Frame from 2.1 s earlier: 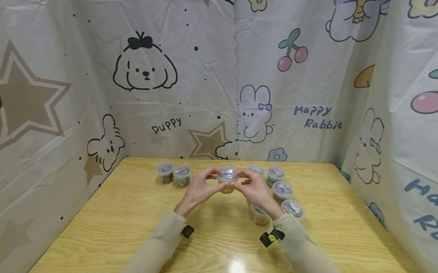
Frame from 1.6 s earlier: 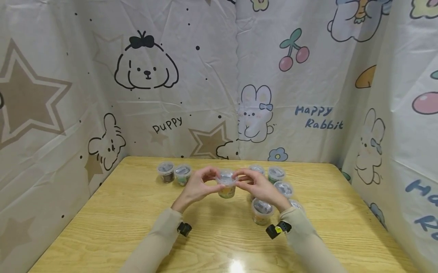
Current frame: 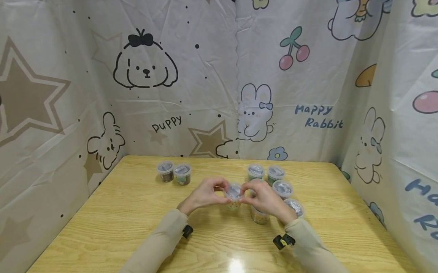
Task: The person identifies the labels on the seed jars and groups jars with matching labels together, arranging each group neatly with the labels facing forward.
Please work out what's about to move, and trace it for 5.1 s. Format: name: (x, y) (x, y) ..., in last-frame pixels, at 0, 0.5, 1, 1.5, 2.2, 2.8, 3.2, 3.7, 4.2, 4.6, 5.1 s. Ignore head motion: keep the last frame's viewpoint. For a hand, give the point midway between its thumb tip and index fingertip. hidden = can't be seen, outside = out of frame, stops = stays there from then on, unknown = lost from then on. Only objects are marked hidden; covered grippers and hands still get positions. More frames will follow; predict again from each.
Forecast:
clear lidded jar of pale yellow seeds: (233, 196) (234, 206) (234, 208) stops
left hand: (227, 196) (229, 204) (229, 206) (229, 207) (224, 196) (194, 174) (182, 172) (181, 173) (182, 177) (183, 177) (184, 173)
right hand: (239, 197) (240, 207) (240, 207) (241, 208) (233, 195) (206, 181) (193, 178) (190, 173) (188, 175) (188, 175) (189, 171)

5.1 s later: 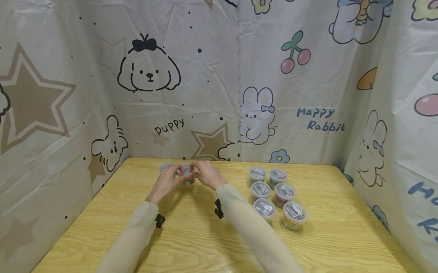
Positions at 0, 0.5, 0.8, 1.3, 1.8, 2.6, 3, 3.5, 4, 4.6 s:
clear lidded seed jar with teal label: (188, 173) (192, 169) (199, 168) (205, 165) (212, 168) (216, 171) (217, 171) (219, 170) stops
left hand: (186, 175) (190, 170) (197, 169) (202, 167) (208, 166) (214, 166) (215, 168) (217, 166) stops
right hand: (191, 173) (196, 167) (204, 168) (209, 166) (218, 168) (221, 168) (223, 170) stops

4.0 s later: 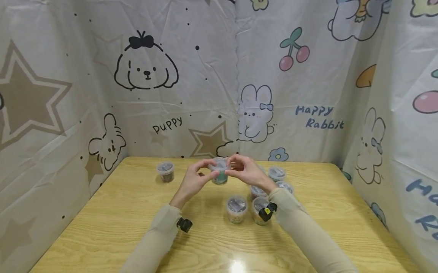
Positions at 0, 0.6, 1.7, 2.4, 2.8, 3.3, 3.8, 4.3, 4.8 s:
clear lidded seed jar with teal label: (220, 171) (219, 169) (222, 171) (223, 171) (227, 175) (233, 181) (236, 184) stops
left hand: (217, 167) (217, 166) (218, 168) (220, 169) (223, 173) (230, 183) (232, 187) stops
right hand: (226, 169) (225, 168) (226, 169) (227, 172) (230, 175) (237, 184) (239, 188) stops

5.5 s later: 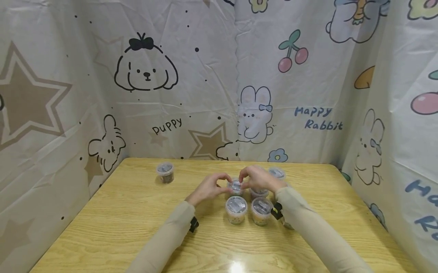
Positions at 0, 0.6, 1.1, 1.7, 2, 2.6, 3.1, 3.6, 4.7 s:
clear lidded jar of dark seeds with purple label: (166, 173) (166, 173) (166, 173) (166, 173) (166, 173) (166, 172) (167, 172) (173, 172) (195, 170)
left hand: (231, 185) (207, 173) (185, 170) (168, 169) (165, 169) (168, 173) (169, 173) (174, 173) (193, 173)
right hand: (239, 185) (217, 176) (200, 174) (189, 178) (182, 174) (172, 176) (174, 176) (179, 171) (200, 170)

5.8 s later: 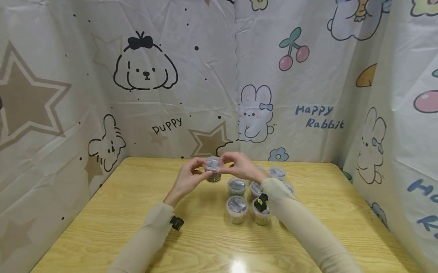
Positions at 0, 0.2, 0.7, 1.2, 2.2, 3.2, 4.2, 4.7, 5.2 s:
clear lidded jar of dark seeds with purple label: (213, 169) (216, 169) (218, 168) (217, 168) (218, 166) (222, 167) (228, 162) (230, 161) (231, 163)
left hand: (210, 167) (213, 167) (215, 167) (212, 165) (214, 165) (216, 166) (224, 163) (228, 161) (230, 164)
right hand: (218, 168) (220, 169) (221, 167) (221, 167) (223, 164) (227, 164) (232, 161) (234, 162) (234, 165)

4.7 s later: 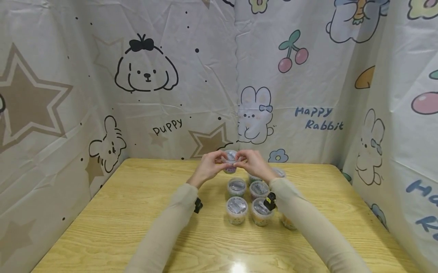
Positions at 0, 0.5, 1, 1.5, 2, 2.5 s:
clear lidded jar of dark seeds with purple label: (230, 162) (231, 164) (235, 167) (236, 168) (237, 171) (237, 173)
left hand: (228, 162) (230, 165) (232, 168) (233, 171) (233, 173) (233, 175)
right hand: (234, 163) (234, 166) (239, 167) (240, 170) stops

